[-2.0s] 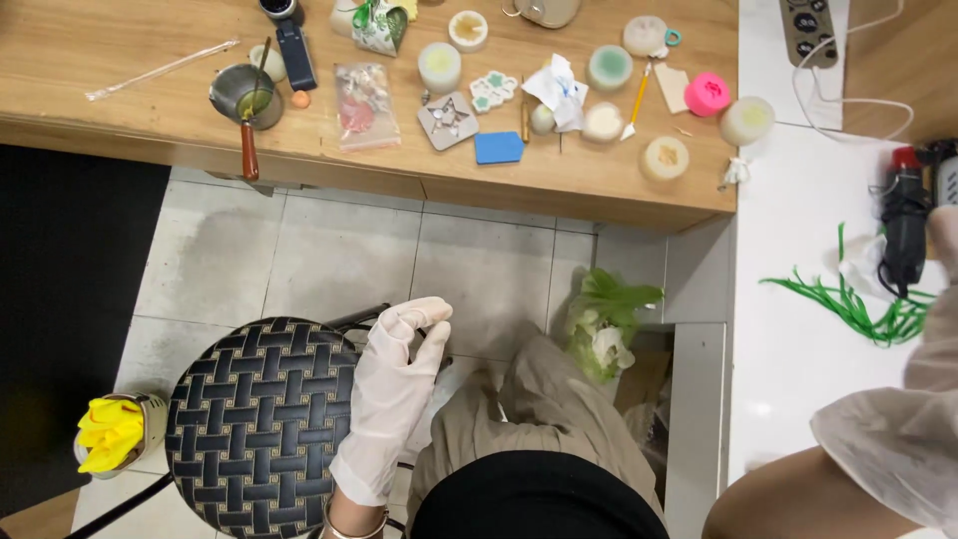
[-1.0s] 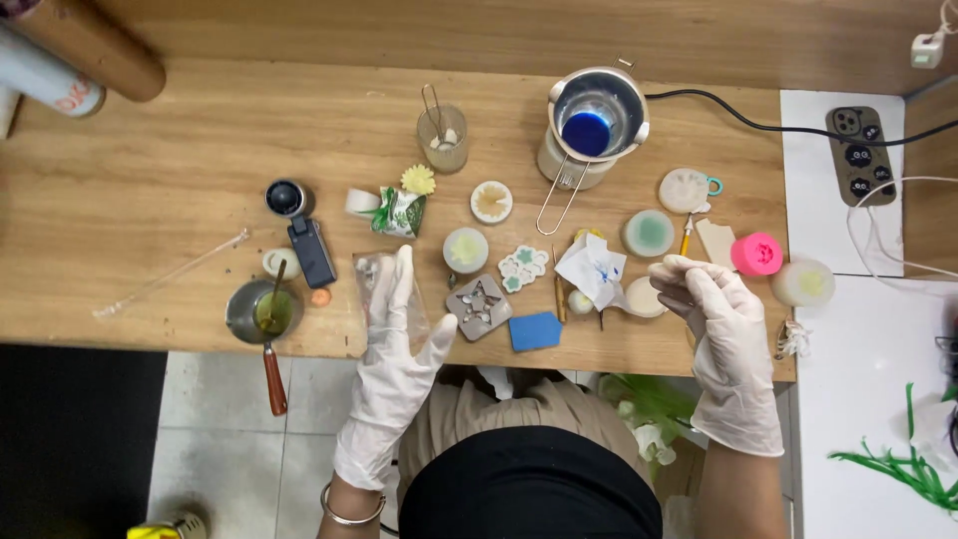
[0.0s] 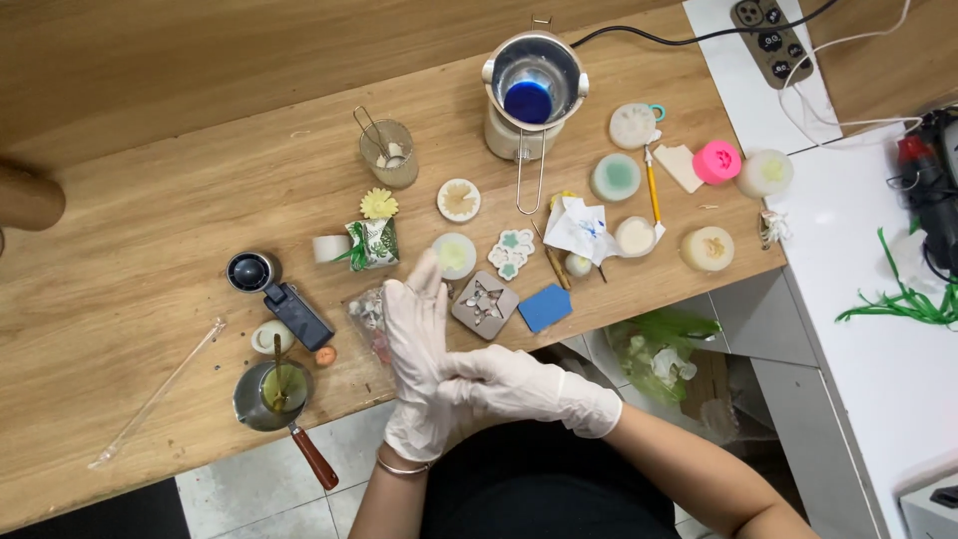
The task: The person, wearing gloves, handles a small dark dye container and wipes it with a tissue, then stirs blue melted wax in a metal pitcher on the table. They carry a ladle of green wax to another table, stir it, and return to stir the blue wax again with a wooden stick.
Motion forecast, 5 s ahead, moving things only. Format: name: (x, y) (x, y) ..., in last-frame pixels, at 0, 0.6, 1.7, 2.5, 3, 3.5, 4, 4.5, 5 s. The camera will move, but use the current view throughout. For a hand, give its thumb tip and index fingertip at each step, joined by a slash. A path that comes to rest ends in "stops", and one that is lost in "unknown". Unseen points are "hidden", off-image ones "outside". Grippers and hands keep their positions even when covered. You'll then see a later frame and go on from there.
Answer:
crumpled white tissue with blue stains: (578, 229) (578, 229) (578, 229) (578, 229) (581, 217) (576, 234) (655, 206) stops
thin stirring spoon: (278, 368) (278, 368) (278, 368) (278, 368) (278, 368) (278, 368) (279, 379) (280, 390) (280, 401)
left hand: (398, 292)/(422, 256) (472, 315)/(394, 236) (513, 345)/(502, 346) (545, 153)/(547, 172) (528, 170)/(525, 179) (383, 395)/(381, 386) (288, 356)/(252, 337) (276, 391)/(259, 382) (283, 427)/(242, 425)
right hand: (450, 407)/(446, 394) (453, 425)/(460, 435) (673, 258)/(651, 254) (659, 221)/(658, 210) (585, 263)/(572, 242) (587, 250)/(600, 214) (670, 211)/(681, 187) (357, 392)/(324, 323) (287, 425)/(258, 390)

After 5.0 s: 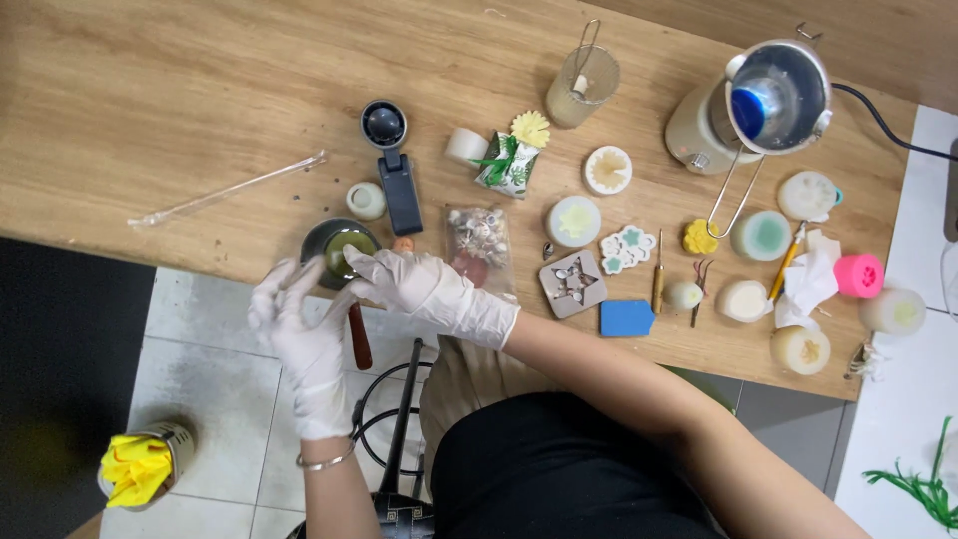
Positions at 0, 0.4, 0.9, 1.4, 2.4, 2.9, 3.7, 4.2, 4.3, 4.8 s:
thin stirring spoon: (350, 266) (597, 165) (799, 103) (769, 105) (768, 129) (774, 120) (791, 114) (801, 106) (774, 117) (773, 120)
left hand: (354, 294)/(324, 271) (336, 267)/(331, 251) (539, 245)/(544, 230) (542, 254)/(549, 240) (517, 265)/(526, 249) (526, 264)/(534, 248) stops
right hand: (360, 295)/(351, 246) (702, 172)/(657, 166) (876, 86)/(840, 99) (865, 81)/(834, 95) (855, 73)/(830, 93) (869, 74)/(837, 94) (868, 72)/(840, 89) (872, 73)/(843, 93) stops

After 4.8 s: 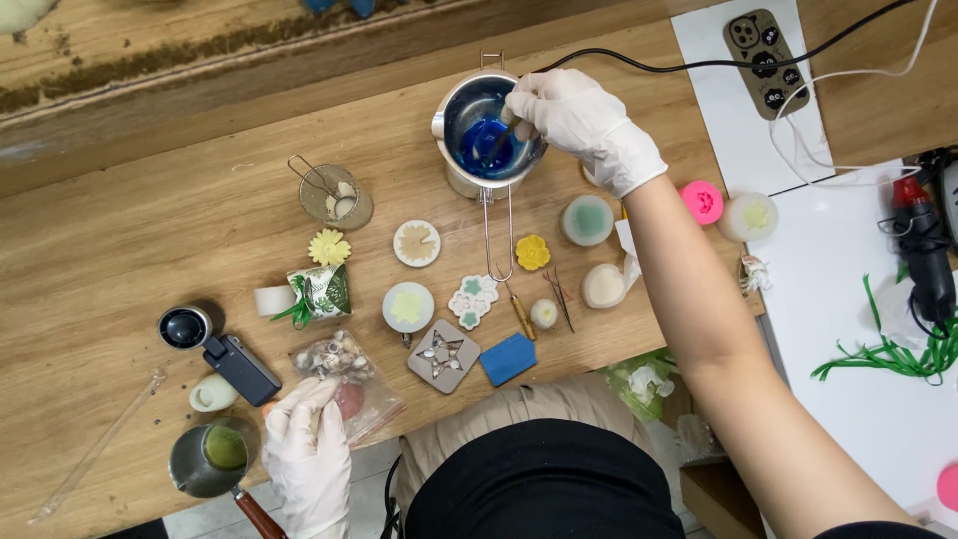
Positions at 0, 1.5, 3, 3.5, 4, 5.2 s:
small metal ladle pot with wooden handle: (213, 458) (213, 458) (213, 458) (213, 458) (222, 450) (712, 436)
right hand: (521, 89)/(520, 109) (493, 83)/(501, 88) (502, 99)/(507, 119) (513, 102)/(517, 116) (550, 114)/(551, 100) outside

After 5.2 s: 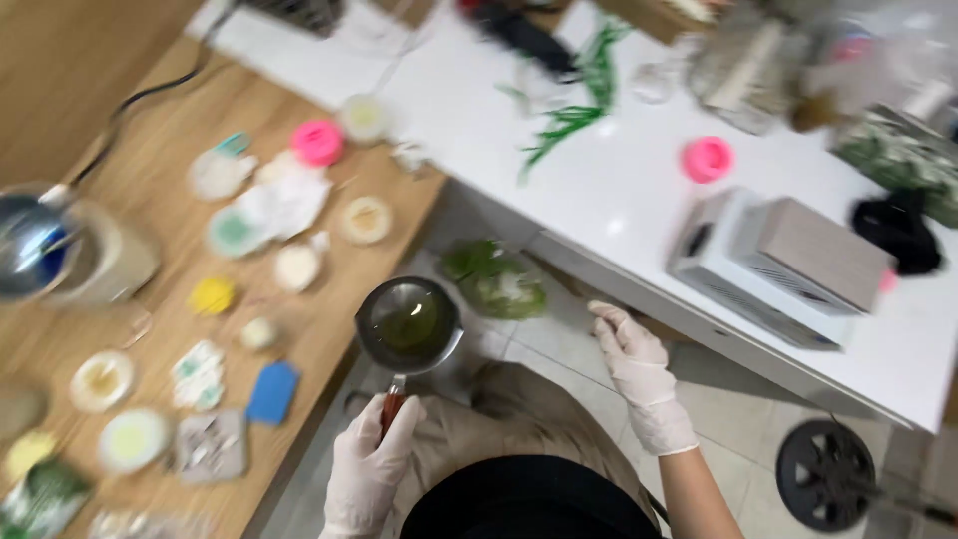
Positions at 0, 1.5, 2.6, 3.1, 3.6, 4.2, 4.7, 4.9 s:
small metal ladle pot with wooden handle: (407, 325) (782, 191) (810, 178) stops
small dye dropper bottle: hidden hidden (952, 253) (937, 244) (952, 219) (951, 188) (871, 166) (865, 163)
blue dye bottle cap: hidden hidden (932, 245) outside outside (876, 164) (807, 161) (800, 161)
left hand: (405, 411)/(404, 408) (775, 203)/(754, 204) (939, 262)/(927, 230) (915, 221)/(930, 213) outside (875, 149)/(870, 186) (804, 145)/(805, 184) (796, 145)/(799, 183)
right hand: (600, 326)/(595, 308) outside outside/(935, 225) (928, 222)/(919, 233) (957, 222)/outside (933, 197)/(953, 184) (856, 157)/(859, 171) (850, 155)/(857, 171)

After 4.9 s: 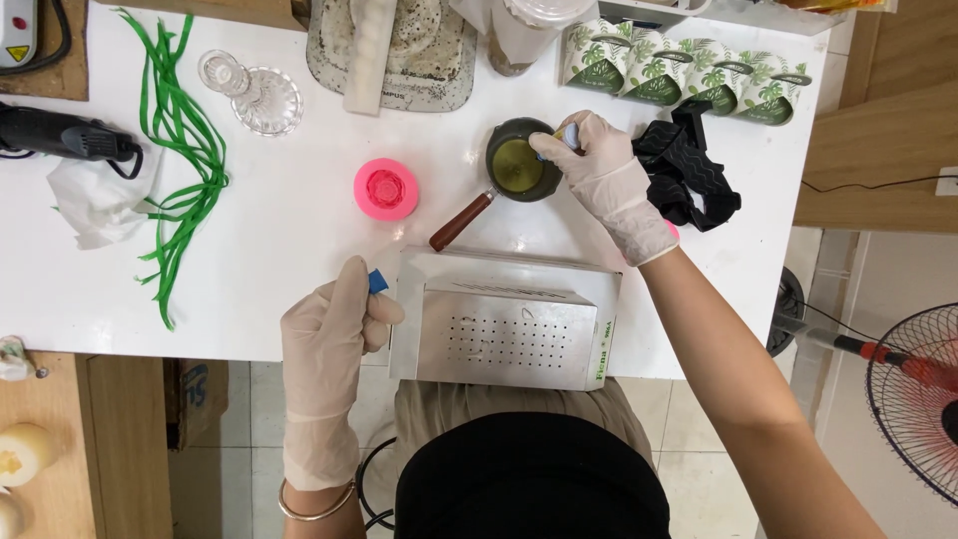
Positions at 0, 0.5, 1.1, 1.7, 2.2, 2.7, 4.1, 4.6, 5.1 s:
small metal ladle pot with wooden handle: (522, 160) (522, 160) (522, 160) (522, 160) (522, 160) (522, 160) (522, 160) (522, 159) (327, 296)
small dye dropper bottle: (566, 138) (576, 135) (569, 153) (561, 276) (658, 299) (771, 325) outside outside hidden
blue dye bottle cap: (377, 280) (377, 278) (413, 264) (518, 272) (644, 281) (752, 293) outside outside hidden
left hand: (355, 267)/(389, 312) (356, 264)/(387, 309) (393, 259)/(420, 284) (506, 272)/(505, 273) (602, 271)/(599, 226) (766, 295)/(803, 271) (511, 227)/(470, 207) (487, 206)/(480, 211) (324, 410)/(340, 409)
right hand: (537, 140)/(565, 145) (540, 136)/(570, 143) (582, 149)/(576, 153) (547, 287)/(539, 261) (680, 293)/(643, 278) (752, 286)/(736, 340) outside outside (799, 193)/(803, 179)

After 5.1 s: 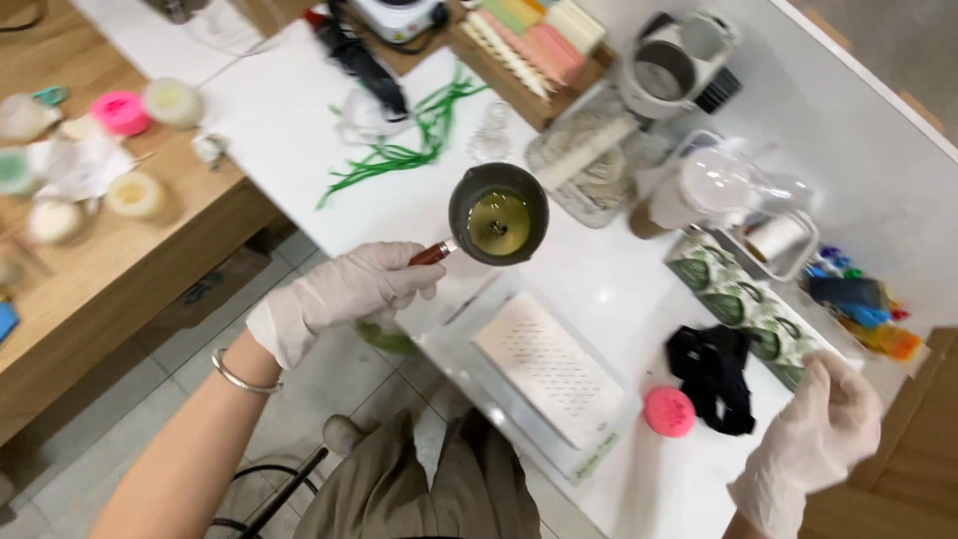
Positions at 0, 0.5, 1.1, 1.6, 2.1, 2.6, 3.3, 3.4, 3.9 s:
small metal ladle pot with wooden handle: (498, 216) outside outside outside outside outside outside outside outside
left hand: (434, 276)/(430, 293) outside outside outside outside outside outside outside outside
right hand: (812, 367)/(818, 360) (63, 400)/(66, 369) outside outside outside outside outside outside outside

